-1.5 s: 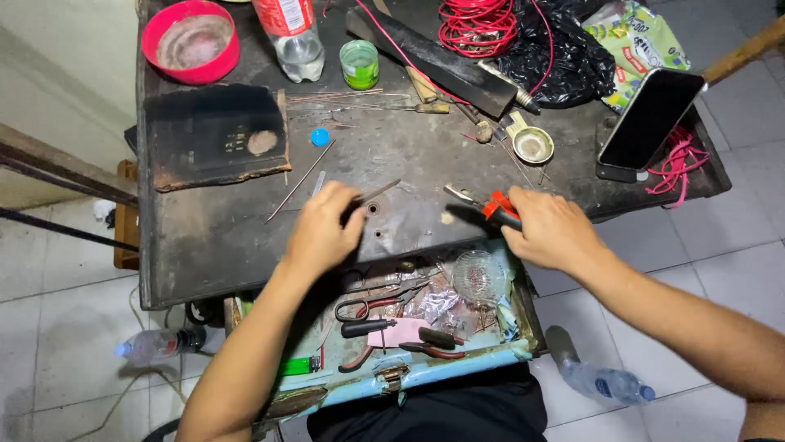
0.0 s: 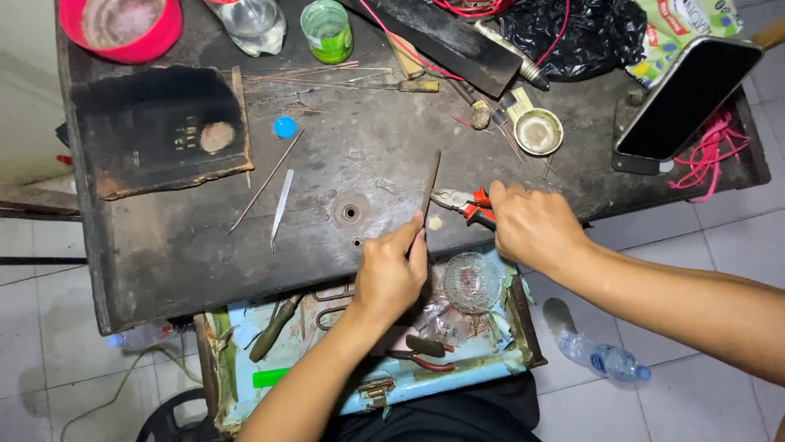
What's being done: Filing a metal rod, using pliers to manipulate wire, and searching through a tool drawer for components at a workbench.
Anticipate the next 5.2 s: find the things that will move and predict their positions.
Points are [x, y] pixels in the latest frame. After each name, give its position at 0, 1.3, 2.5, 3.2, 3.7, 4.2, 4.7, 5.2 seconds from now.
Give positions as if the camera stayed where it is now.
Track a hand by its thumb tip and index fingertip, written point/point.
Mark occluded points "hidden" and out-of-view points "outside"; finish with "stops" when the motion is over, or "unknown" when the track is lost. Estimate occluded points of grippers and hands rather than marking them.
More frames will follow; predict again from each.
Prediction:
flat metal file: [429, 190] [431, 183] [425, 198] [435, 172] [431, 175] [417, 211] [423, 203] [430, 169]
left hand: [420, 236]/[425, 220] [427, 226]/[434, 216] [416, 245]/[423, 233] [424, 216]/[428, 206] [421, 221]/[427, 215] [405, 265]/[411, 251] [413, 255]/[418, 246] [422, 214]/[426, 203]

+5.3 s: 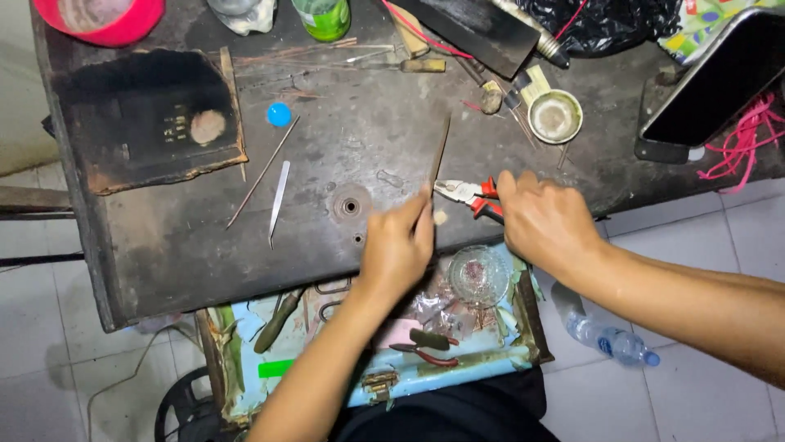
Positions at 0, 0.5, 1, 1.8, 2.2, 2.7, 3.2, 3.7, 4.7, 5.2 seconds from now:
flat metal file: [438, 157] [432, 182] [424, 209] [439, 160] [439, 155] [438, 164] [431, 194] [428, 206] [427, 196] [435, 173]
left hand: [428, 207]/[435, 196] [427, 233]/[417, 208] [411, 260]/[419, 243] [426, 207]/[434, 194] [427, 200]/[433, 184] [429, 215]/[436, 202] [419, 247]/[428, 231] [416, 262]/[424, 244] [419, 247]/[426, 238] [434, 221]/[437, 209]

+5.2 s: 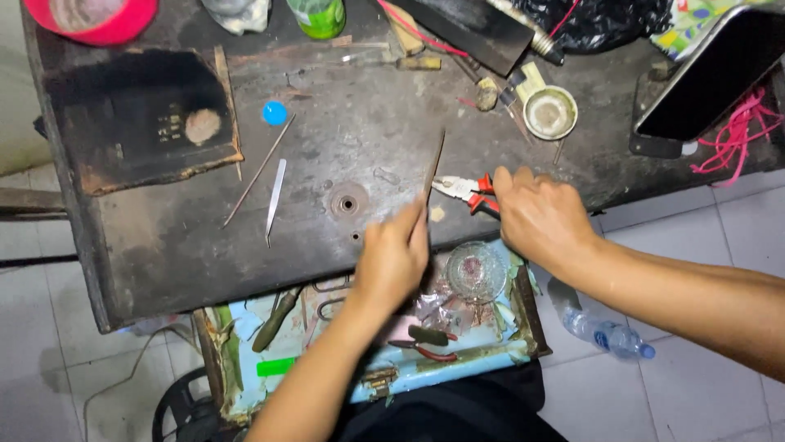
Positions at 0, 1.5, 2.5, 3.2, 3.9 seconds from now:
flat metal file: [433, 169] [438, 153] [427, 200] [439, 148] [427, 192]
left hand: [432, 217]/[435, 206] [428, 201]/[433, 189] [419, 252]/[427, 237] [427, 193]/[433, 179] [422, 240]/[429, 228]

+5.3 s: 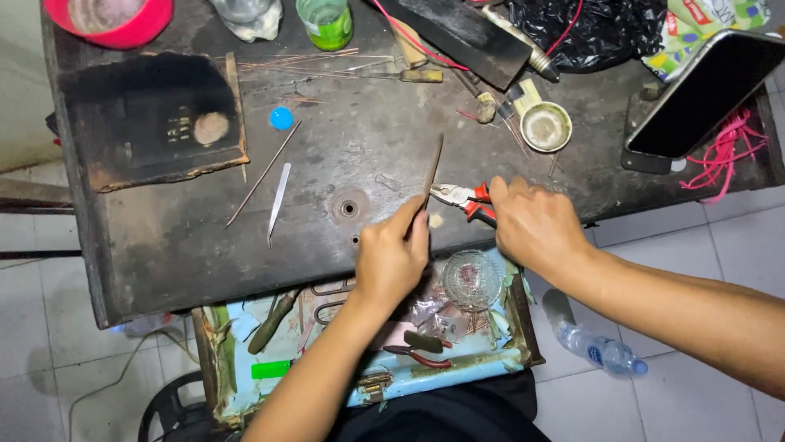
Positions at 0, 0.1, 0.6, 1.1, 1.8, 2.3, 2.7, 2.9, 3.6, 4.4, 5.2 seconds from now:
flat metal file: [430, 176] [431, 177] [418, 204] [433, 166] [432, 166] [438, 157] [436, 157] [433, 203] [430, 181] [427, 194] [427, 200]
left hand: [422, 218]/[425, 202] [425, 220]/[429, 202] [413, 249]/[418, 236] [426, 207]/[433, 195] [425, 205]/[428, 195] [430, 197]/[434, 184] [428, 203]/[434, 194] [423, 254]/[430, 242] [429, 227]/[434, 215] [427, 239]/[432, 231] [423, 245]/[429, 237]

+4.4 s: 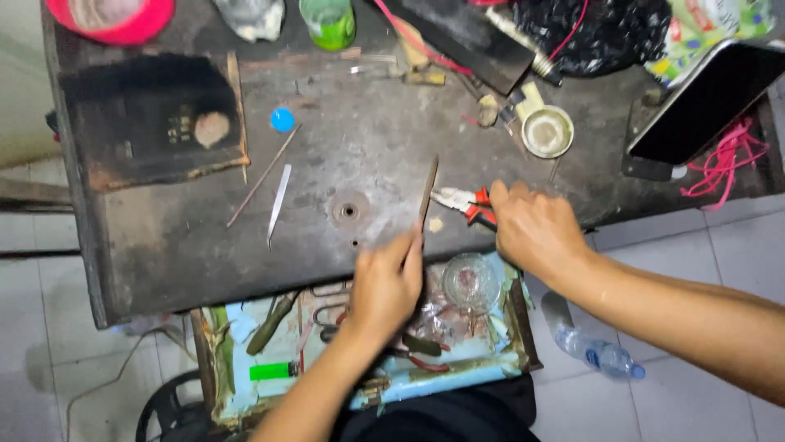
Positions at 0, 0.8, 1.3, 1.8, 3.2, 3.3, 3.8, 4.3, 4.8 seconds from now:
flat metal file: [427, 196] [426, 202] [423, 214] [425, 182] [436, 161] [427, 201] [416, 211] [420, 213] [426, 184]
left hand: [426, 241]/[431, 233] [422, 247]/[428, 239] [415, 264]/[419, 252] [421, 225]/[423, 218] [427, 199]/[432, 188] [420, 246]/[426, 238] [405, 261]/[412, 245] [413, 260]/[419, 252] [419, 225]/[424, 218]

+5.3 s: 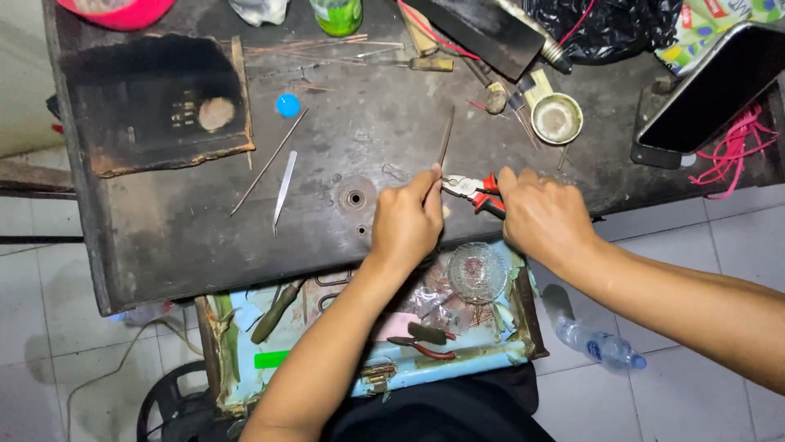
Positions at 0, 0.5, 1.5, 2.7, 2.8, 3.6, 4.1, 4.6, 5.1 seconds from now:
flat metal file: [443, 147] [441, 158] [430, 191] [430, 194] [440, 154] [440, 151] [440, 151] [432, 185] [386, 183]
left hand: [435, 183]/[439, 174] [435, 198]/[440, 191] [430, 235]/[433, 224] [426, 239]/[430, 225] [433, 195]/[437, 181] [435, 188]/[438, 176] [434, 188]/[438, 175] [427, 228]/[433, 219] [373, 216]/[378, 198]
right hand: [512, 191]/[517, 196] [510, 193]/[517, 194] [512, 195]/[515, 196] [512, 195]/[515, 197] [511, 193]/[515, 195] [513, 196]/[514, 193] [514, 194]/[515, 192] [515, 198]/[514, 194] [517, 214]/[518, 187]

